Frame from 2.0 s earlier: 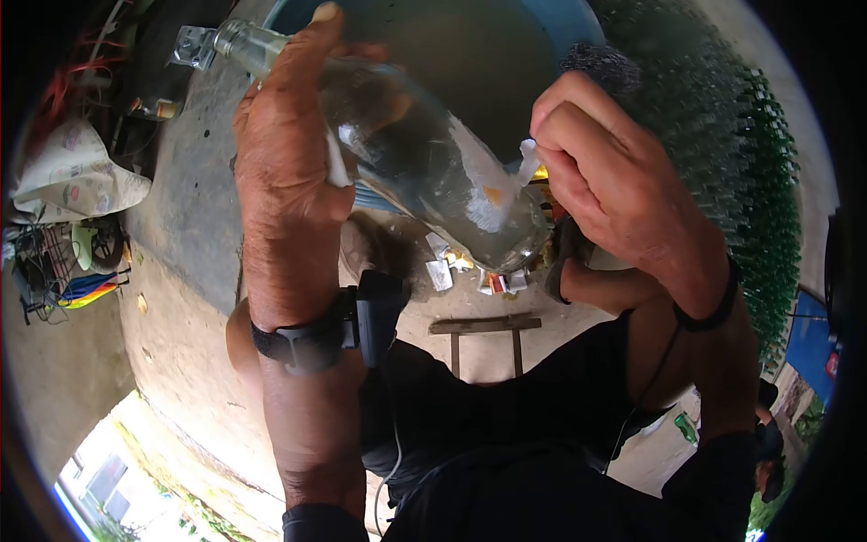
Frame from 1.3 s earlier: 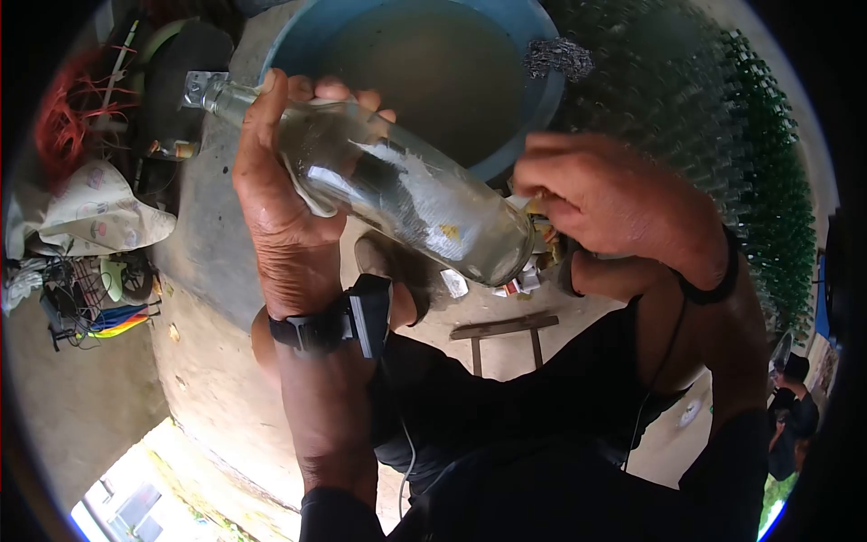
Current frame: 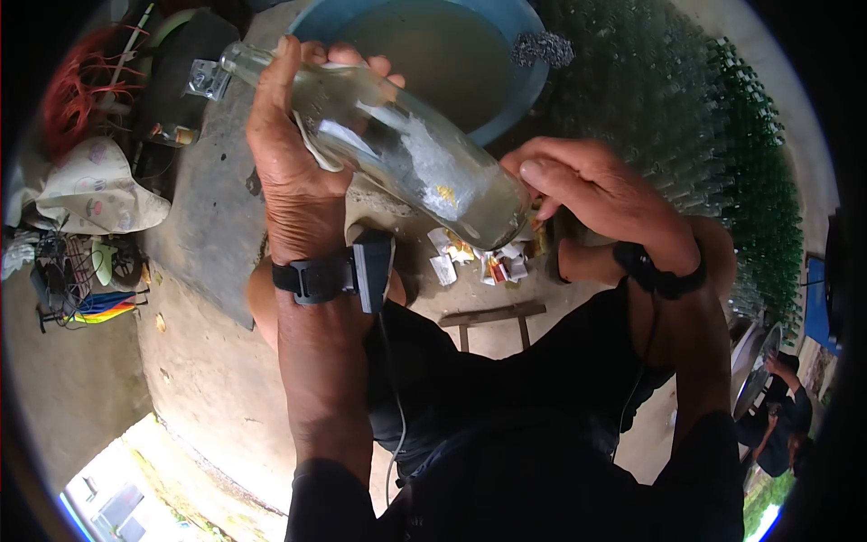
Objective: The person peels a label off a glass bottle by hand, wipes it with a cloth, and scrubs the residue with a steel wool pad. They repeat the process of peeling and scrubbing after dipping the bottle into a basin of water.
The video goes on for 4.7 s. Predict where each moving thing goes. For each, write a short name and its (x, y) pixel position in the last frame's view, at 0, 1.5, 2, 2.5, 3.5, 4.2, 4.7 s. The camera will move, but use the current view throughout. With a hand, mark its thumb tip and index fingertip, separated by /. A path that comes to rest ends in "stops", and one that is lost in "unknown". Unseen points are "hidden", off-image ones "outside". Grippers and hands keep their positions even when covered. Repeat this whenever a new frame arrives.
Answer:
clear glass bottle: (396, 149) (406, 126) (412, 132) stops
small white cloth: (320, 149) (363, 152) stops
left hand: (277, 45)/(313, 57) (337, 60)/(350, 56) (331, 60)/(349, 56) (333, 56)/(351, 55) (341, 64)/(350, 57) stops
right hand: (522, 173)/(506, 174) (490, 142)/(471, 139) (518, 89)/(466, 134) (516, 173)/(472, 153) (508, 170)/(472, 156) (511, 156)/(479, 146) (511, 164)/(476, 153)

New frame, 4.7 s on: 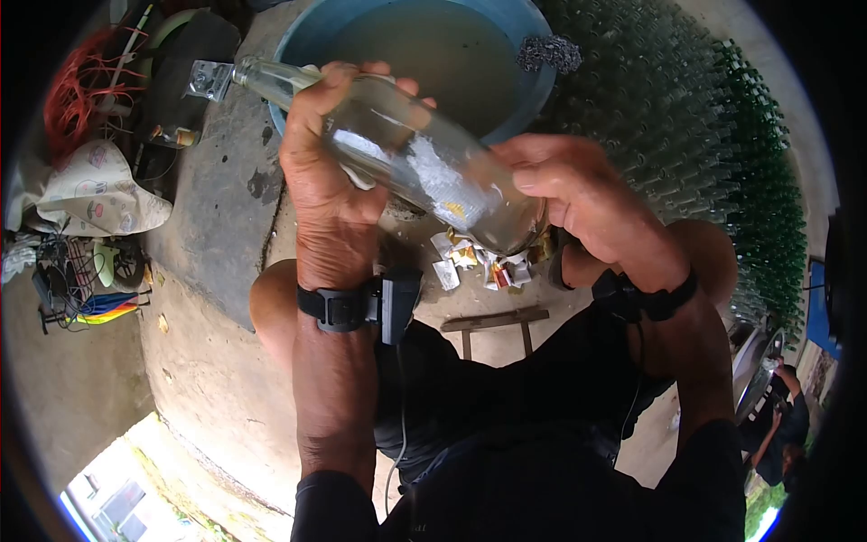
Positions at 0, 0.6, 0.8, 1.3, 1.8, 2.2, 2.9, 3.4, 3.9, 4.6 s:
clear glass bottle: (410, 149) (409, 151) (414, 153) (417, 154) (415, 157) (420, 154) (410, 144) (391, 127) (308, 124) (277, 146)
small white cloth: (358, 175) (359, 177) (365, 179) (371, 178) (371, 179) (377, 176) (378, 175) (363, 167) (287, 161) (264, 182)
left hand: (332, 78)/(347, 70) (332, 77)/(350, 67) (340, 81)/(359, 70) (356, 78)/(367, 69) (358, 79)/(367, 73) (361, 79)/(376, 75) (344, 64)/(380, 71) (327, 65)/(371, 57) (234, 80)/(258, 79) (218, 124)/(245, 117)
right hand: (517, 181)/(481, 166) (523, 193)/(484, 168) (517, 194)/(482, 174) (508, 212)/(473, 178) (501, 201)/(475, 178) (491, 200)/(477, 181) (470, 206)/(463, 160) (445, 179)/(436, 149) (541, 64)/(539, 45) (478, 100)/(474, 100)

